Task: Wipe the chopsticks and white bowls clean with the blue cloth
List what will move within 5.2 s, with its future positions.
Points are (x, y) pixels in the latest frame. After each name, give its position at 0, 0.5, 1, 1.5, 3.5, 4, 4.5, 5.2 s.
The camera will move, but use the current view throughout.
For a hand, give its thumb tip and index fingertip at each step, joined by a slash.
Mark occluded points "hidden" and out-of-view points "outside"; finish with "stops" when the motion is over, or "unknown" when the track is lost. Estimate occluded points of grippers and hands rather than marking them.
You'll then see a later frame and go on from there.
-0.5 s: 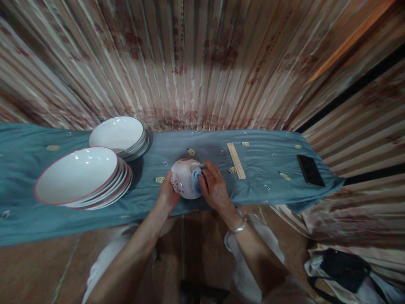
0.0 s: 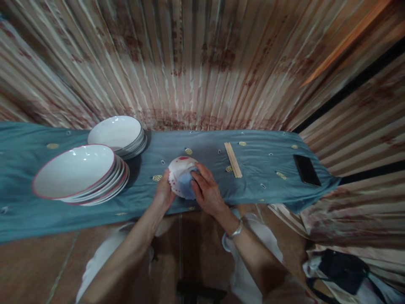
white bowl with floral pattern: (184, 177) (187, 176) (186, 176) (188, 171) (192, 175) (197, 173) (196, 169) (208, 159)
blue cloth: (187, 182) (193, 176) (193, 185) (188, 179) (198, 177) (212, 175) (210, 187) (218, 181)
left hand: (169, 168)/(179, 165) (172, 166)/(180, 164) (170, 167)/(178, 166) (173, 162)/(180, 166) (177, 162)/(183, 163) (203, 170)/(198, 167) unknown
right hand: (193, 182)/(189, 173) (195, 176)/(198, 164) (199, 185)/(197, 174) (193, 185)/(194, 168) (202, 177)/(202, 168) (218, 173)/(210, 168) (210, 173)/(209, 169) (219, 167)/(214, 165)

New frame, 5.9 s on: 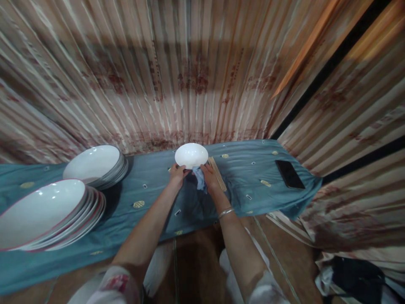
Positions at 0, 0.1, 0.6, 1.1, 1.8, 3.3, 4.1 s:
blue cloth: (199, 178) (199, 177) (201, 177) (202, 180) (183, 201) (177, 207) (200, 175)
left hand: (186, 166)/(182, 163) (188, 165)/(183, 162) (194, 163)/(188, 161) (193, 166)/(188, 163) (176, 206)/(170, 199) (129, 224)/(125, 202) (154, 225)/(155, 206)
right hand: (200, 165)/(199, 161) (200, 165)/(199, 161) (203, 166)/(207, 157) (202, 167)/(205, 159) (179, 189)/(180, 185) (175, 192)/(173, 197) (201, 165)/(197, 162)

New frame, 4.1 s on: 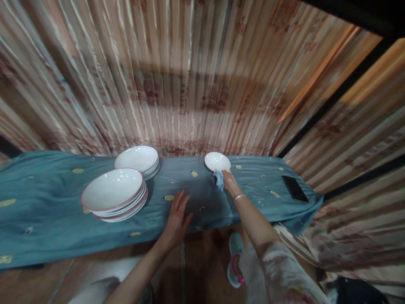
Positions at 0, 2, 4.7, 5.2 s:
white bowl with red rim: (113, 190) (114, 185) (196, 192) (197, 193)
blue cloth: (219, 179) (149, 173) (204, 198) (204, 198)
left hand: (190, 212)/(190, 196) (97, 199)/(72, 188) (189, 199)/(181, 186) (189, 198)/(183, 186)
right hand: (221, 171)/(217, 168) (143, 176)/(142, 172) unknown

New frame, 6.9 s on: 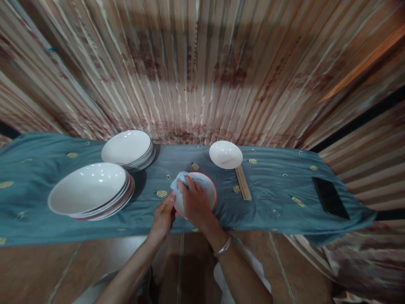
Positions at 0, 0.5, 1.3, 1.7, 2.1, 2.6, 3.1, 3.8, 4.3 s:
blue cloth: (181, 185) (196, 183) (181, 199) (182, 182) (191, 178) (203, 188) (196, 207) (179, 197) (183, 180)
right hand: (181, 196)/(178, 181) (200, 192)/(196, 183) (187, 205)/(178, 197) (186, 195)/(180, 180) (197, 189)/(193, 177) (209, 194)/(206, 189) (203, 206)/(199, 211) (186, 207)/(173, 196) (188, 193)/(180, 178)

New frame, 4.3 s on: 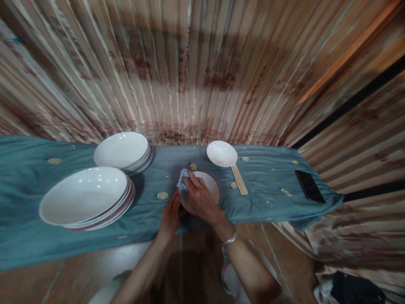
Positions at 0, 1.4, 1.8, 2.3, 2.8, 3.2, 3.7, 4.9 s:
blue cloth: (184, 180) (210, 207) (195, 212) (185, 203) (188, 191) (196, 187) (201, 201) (191, 192)
right hand: (190, 192)/(181, 178) (216, 209)/(211, 202) (200, 215)/(197, 211) (189, 206)/(187, 204) (191, 191)/(187, 188) (202, 186)/(199, 189) (204, 200)/(203, 201) (197, 191)/(193, 192)

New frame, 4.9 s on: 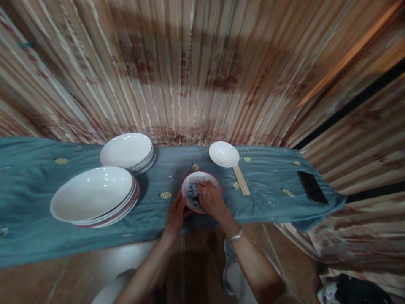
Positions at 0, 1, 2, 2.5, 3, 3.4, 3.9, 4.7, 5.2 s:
white bowl with red rim: (201, 193) (202, 192) (203, 192) (200, 190) (205, 189) (204, 195) (204, 193) (196, 193) (190, 192)
blue cloth: (194, 192) (199, 210) (232, 185) (223, 196) (218, 190) (223, 182) (191, 186) (212, 176) (209, 185)
left hand: (188, 195)/(187, 188) (189, 196)/(185, 188) (196, 204)/(183, 185) (211, 208)/(216, 205) (205, 199)/(203, 197) (199, 196)/(199, 193) (196, 195)/(195, 197) (180, 190)/(186, 188) (175, 189)/(180, 182)
right hand: (199, 190)/(196, 192) (200, 208)/(202, 214) (234, 182)/(230, 181) (225, 190)/(219, 193) (219, 188)/(217, 179) (224, 185)/(222, 172) (197, 197)/(188, 183) (213, 176)/(208, 175) (209, 185)/(206, 179)

